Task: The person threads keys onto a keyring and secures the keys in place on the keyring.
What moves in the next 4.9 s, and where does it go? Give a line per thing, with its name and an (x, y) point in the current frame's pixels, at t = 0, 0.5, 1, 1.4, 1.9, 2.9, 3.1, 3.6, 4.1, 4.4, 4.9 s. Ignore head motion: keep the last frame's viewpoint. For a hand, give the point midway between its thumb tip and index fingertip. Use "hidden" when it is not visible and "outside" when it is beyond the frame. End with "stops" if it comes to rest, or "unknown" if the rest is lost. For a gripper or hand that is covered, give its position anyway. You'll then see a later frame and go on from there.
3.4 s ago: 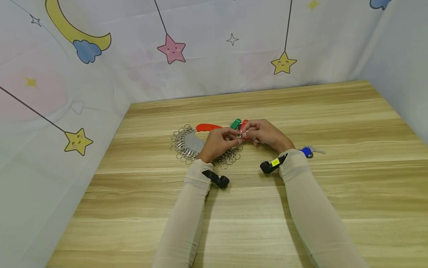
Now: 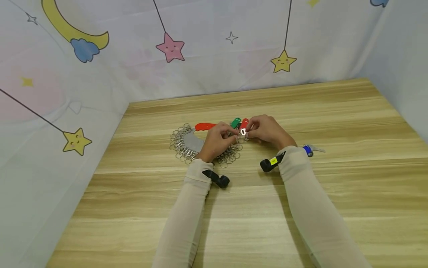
key with blue tag: (308, 150) (308, 150) (308, 150) (302, 154) (303, 134) (289, 116) (281, 117) (260, 144) (254, 143) stops
left hand: (234, 135) (236, 143) (236, 146) (235, 144) stops
right hand: (242, 134) (255, 126) (309, 126) (303, 146) (298, 128) (282, 109) (276, 110) (245, 140) (241, 138) stops

